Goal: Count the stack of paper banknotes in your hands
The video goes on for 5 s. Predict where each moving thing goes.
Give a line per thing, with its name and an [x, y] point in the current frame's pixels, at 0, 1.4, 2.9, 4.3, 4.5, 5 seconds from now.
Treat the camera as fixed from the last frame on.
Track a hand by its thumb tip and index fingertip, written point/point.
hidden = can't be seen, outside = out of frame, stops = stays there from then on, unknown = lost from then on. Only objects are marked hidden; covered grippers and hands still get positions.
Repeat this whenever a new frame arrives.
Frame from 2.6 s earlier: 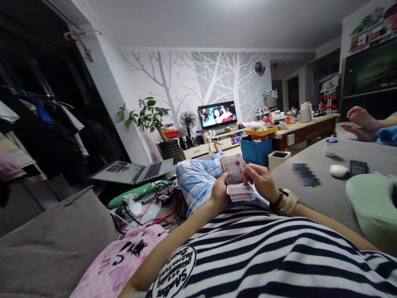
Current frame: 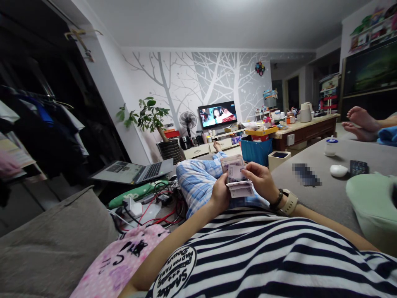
right hand: [241, 170]/[245, 177] [243, 168]/[245, 181] [242, 168]/[243, 174] [245, 163]/[247, 177] [242, 165]/[249, 177] [242, 167]/[247, 175]

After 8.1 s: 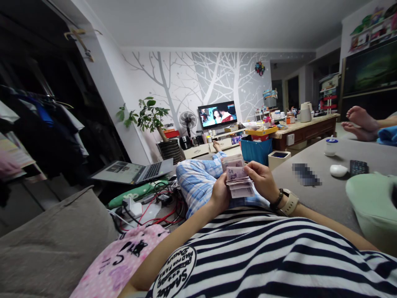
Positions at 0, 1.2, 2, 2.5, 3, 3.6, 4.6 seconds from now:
right hand: [243, 167]/[246, 176] [243, 168]/[245, 177] [243, 168]/[245, 178] [245, 167]/[243, 180] [242, 165]/[248, 176] [243, 167]/[247, 177] [243, 169]/[244, 184]

